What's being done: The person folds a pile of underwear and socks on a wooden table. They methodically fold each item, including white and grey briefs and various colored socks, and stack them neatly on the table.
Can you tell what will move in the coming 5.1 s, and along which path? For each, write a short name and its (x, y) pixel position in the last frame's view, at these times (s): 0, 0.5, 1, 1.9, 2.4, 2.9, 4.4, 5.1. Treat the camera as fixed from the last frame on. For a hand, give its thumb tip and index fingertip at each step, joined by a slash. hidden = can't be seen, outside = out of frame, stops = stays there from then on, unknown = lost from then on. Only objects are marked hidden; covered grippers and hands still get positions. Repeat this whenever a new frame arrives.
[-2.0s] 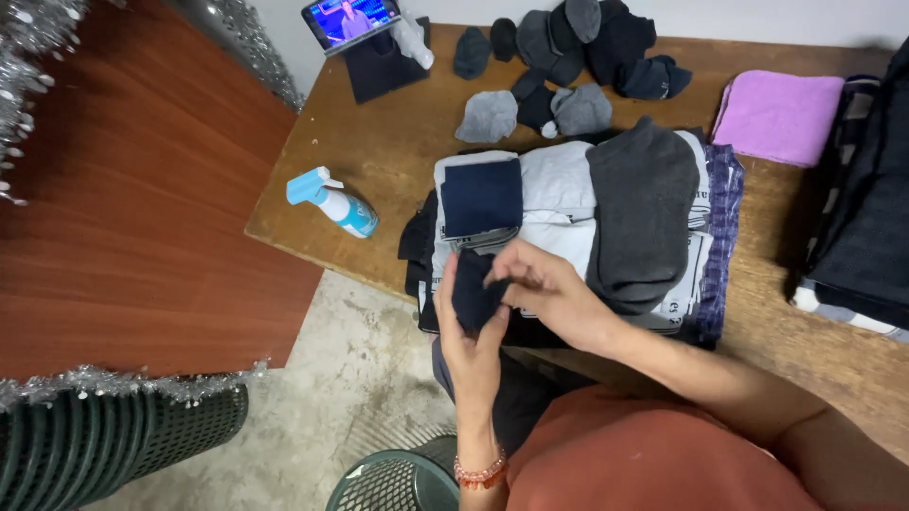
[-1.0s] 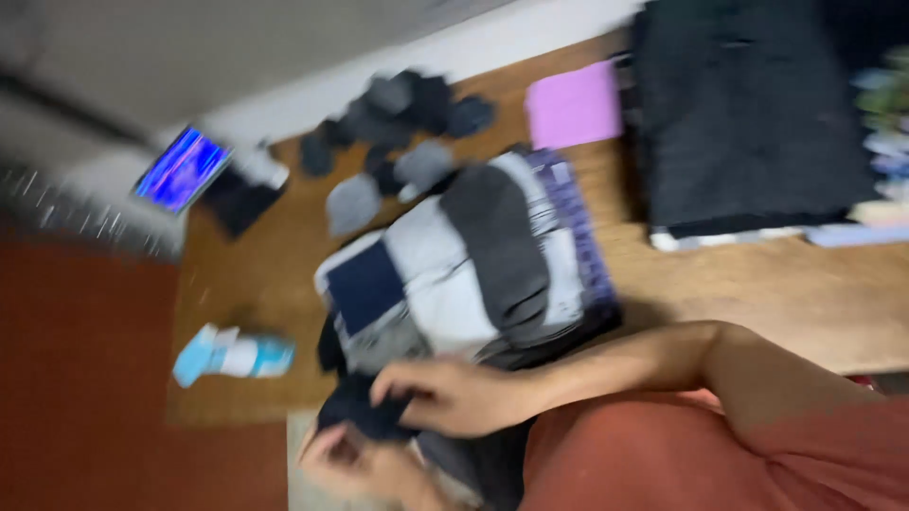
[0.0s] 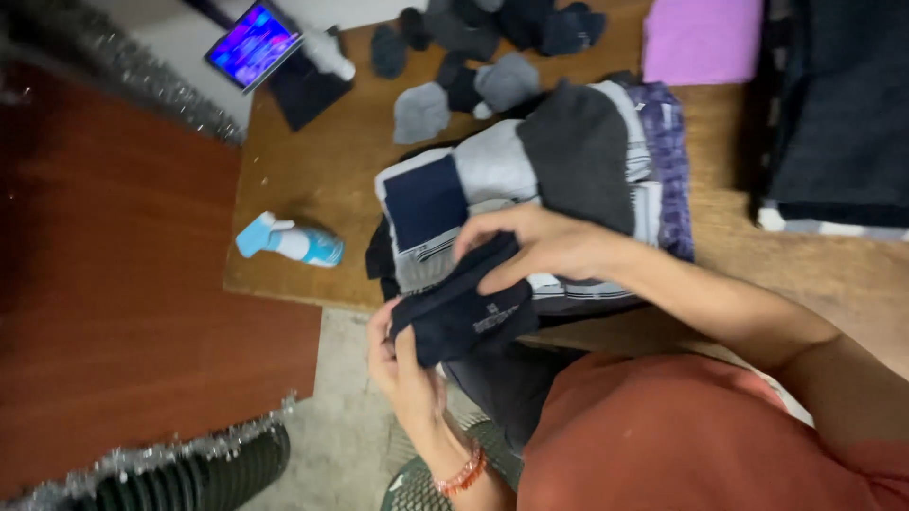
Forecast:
navy ankle sock with grey logo: (463, 308) (457, 306) (497, 216) (469, 217) stops
navy ankle sock with grey logo: (572, 28) (572, 28) (572, 28) (546, 29) (459, 239) (465, 274) (434, 244) (399, 254)
left hand: (407, 322)/(399, 304) (393, 261)/(378, 238) (503, 138)/(493, 123) (578, 187)/(544, 128) (486, 258)/(433, 206) (470, 276)/(426, 267) (401, 307)/(387, 294) (317, 269)/(308, 258)
right hand: (478, 291)/(457, 261) (503, 296)/(488, 289) (532, 254)/(524, 229) (546, 54)/(545, 15) (490, 253)/(448, 215) (515, 248)/(484, 246) (465, 184)/(465, 177) (460, 183)/(415, 131)

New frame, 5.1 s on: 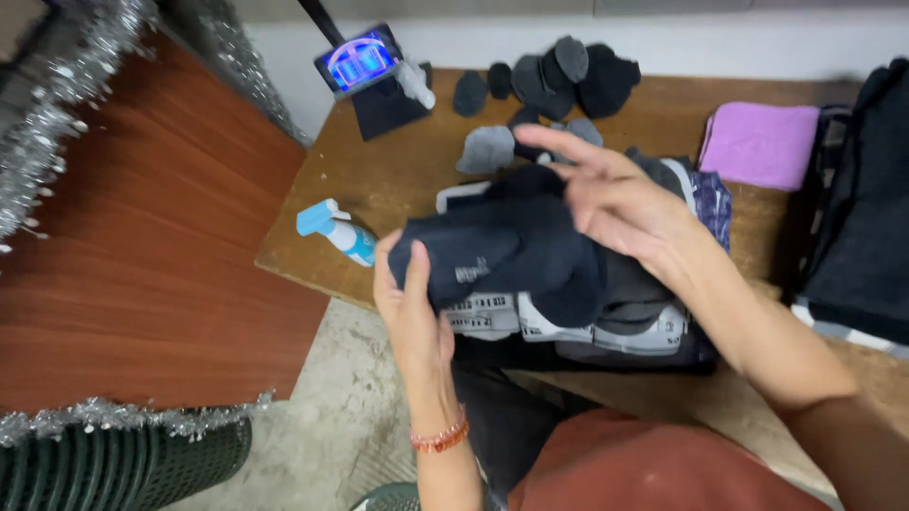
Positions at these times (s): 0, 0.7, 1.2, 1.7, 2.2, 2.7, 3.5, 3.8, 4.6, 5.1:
navy ankle sock with grey logo: (490, 248) (468, 234) (509, 240) (499, 203) stops
grey FILA sock: (571, 58) (571, 58) (571, 58) (571, 58) (571, 58) (567, 52) (488, 222) (504, 241) (502, 273) (488, 277)
left hand: (415, 243)/(407, 233) (461, 184)/(440, 143) (519, 196)/(509, 175) (566, 206)/(554, 166) (570, 219)/(561, 186) (424, 238)/(419, 218) (461, 219)/(460, 187) (493, 266)/(468, 235) (519, 297)/(474, 253) (483, 294)/(474, 270)
right hand: (561, 200)/(530, 149) (501, 292)/(504, 305) (516, 296)/(513, 320) (566, 222)/(571, 209) (570, 210)/(560, 182) (562, 76)/(564, 46) (490, 244)/(469, 197) (499, 269)/(499, 195) (521, 283)/(510, 254) (521, 255)/(515, 253)

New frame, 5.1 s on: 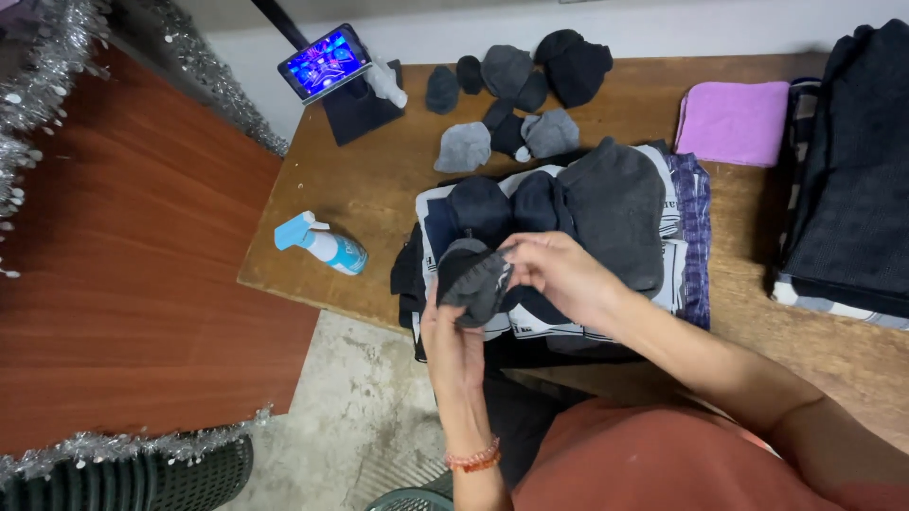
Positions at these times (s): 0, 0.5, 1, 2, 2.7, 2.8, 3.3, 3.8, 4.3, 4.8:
grey FILA sock: (473, 281) (493, 306) (475, 271) (512, 224) (625, 226) (627, 225) (624, 240) stops
left hand: (468, 301)/(457, 277) (477, 302)/(472, 279) (463, 291)/(450, 265) (421, 263)/(422, 271) (624, 164)/(598, 151) (623, 172)/(584, 151) (672, 276)/(662, 220) (663, 291)/(657, 235) (510, 221)/(478, 187) (511, 234)/(478, 194)
right hand: (503, 259)/(496, 258) (509, 253)/(498, 241) (514, 264)/(499, 232) (534, 201)/(506, 184) (639, 268)/(627, 248) (640, 269)/(630, 250) (577, 171)/(566, 150) (543, 183)/(538, 166) (506, 204)/(516, 168) (506, 197)/(512, 168)

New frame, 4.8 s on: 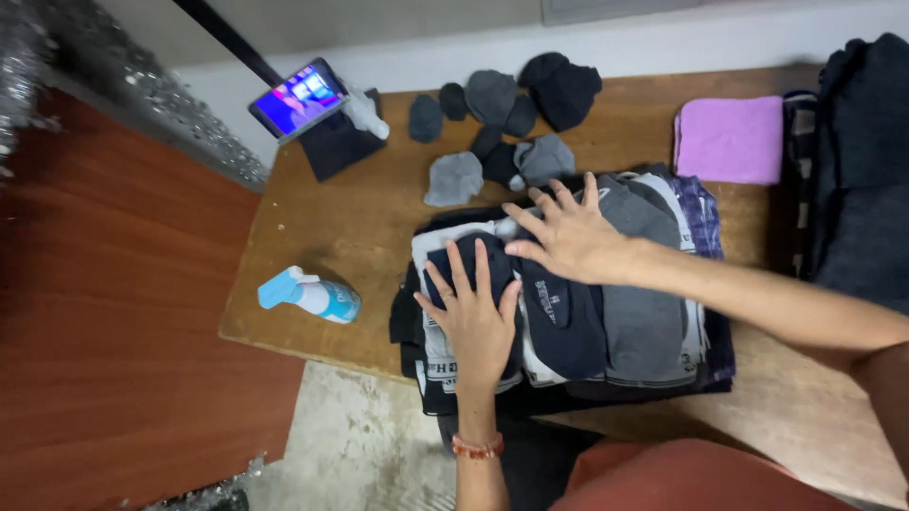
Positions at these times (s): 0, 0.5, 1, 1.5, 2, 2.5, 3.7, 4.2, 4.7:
small black sock: (453, 101) (445, 98) (440, 85) (514, 304) (504, 337) (528, 331) (548, 308) (565, 293) (568, 293)
left hand: (519, 281)/(481, 241) (633, 334)/(615, 268) (572, 301)/(543, 260) (492, 323)/(491, 303) (487, 341)/(497, 317) (531, 359)/(533, 338) (507, 375)/(486, 363) (571, 338)/(563, 340) (631, 310)/(608, 273)
right hand: (510, 242)/(512, 207) (441, 112)/(435, 88) (445, 112)/(429, 98) (521, 313)/(511, 288) (560, 335)/(530, 309) (537, 364)/(526, 294) (578, 258)/(567, 227) (532, 245)/(531, 233) (519, 155)/(521, 161)

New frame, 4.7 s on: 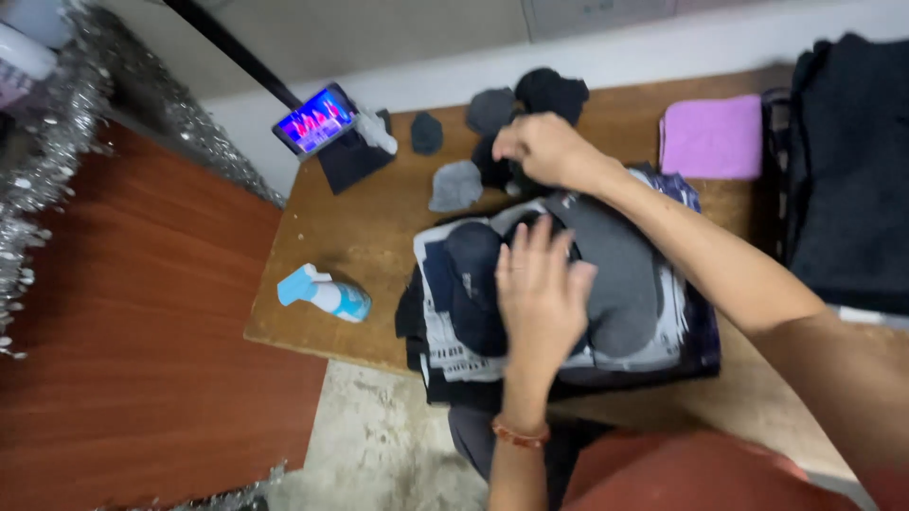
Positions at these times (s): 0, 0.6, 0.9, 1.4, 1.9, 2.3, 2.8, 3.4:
dark charcoal sock: (426, 133) (426, 133) (425, 127) (462, 256) (465, 300) (452, 336) (451, 306) (425, 294)
left hand: (584, 266)/(564, 236) (613, 269)/(584, 220) (606, 263)/(577, 223) (453, 286)/(415, 248) (448, 305)/(430, 326) (421, 306)/(401, 320) (423, 304)/(416, 283) (355, 325)/(353, 298)
right hand: (499, 148)/(502, 154) (416, 143)/(410, 112) (428, 145)/(422, 129) (460, 264)/(422, 250) (460, 341)/(452, 256) (484, 364)/(476, 333) (455, 305)/(423, 264) (506, 238)/(455, 226)

